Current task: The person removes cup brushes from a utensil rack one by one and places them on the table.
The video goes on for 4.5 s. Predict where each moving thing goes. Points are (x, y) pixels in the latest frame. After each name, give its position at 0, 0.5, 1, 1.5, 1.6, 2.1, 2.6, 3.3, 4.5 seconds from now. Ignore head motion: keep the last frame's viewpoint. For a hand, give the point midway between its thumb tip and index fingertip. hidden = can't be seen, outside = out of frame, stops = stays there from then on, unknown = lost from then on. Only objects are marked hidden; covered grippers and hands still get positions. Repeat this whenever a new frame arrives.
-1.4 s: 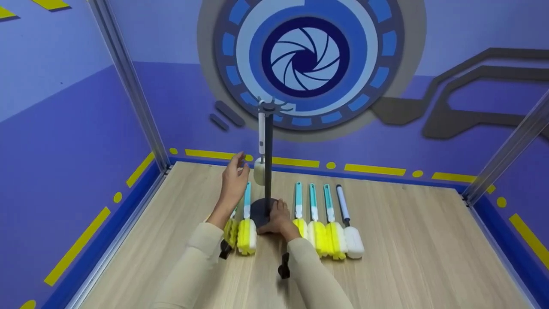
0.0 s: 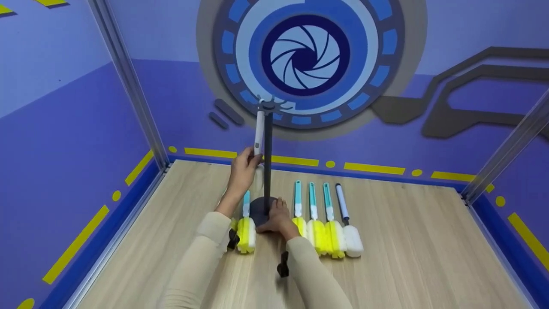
white-handled cup brush with white sponge: (258, 146) (258, 148) (258, 149) (251, 147) (250, 146) (245, 140) (237, 145) (233, 158) (221, 173)
left hand: (264, 157) (264, 160) (265, 163) (257, 161) (256, 160) (251, 155) (244, 159) (240, 170) (227, 182)

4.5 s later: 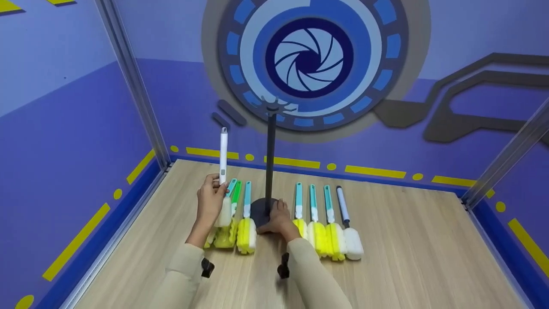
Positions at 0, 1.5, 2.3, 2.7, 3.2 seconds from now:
white-handled cup brush with white sponge: (223, 173) (193, 178) (205, 192) (208, 198) (206, 202)
left hand: (228, 182) (197, 187) (206, 202) (209, 207) (207, 212)

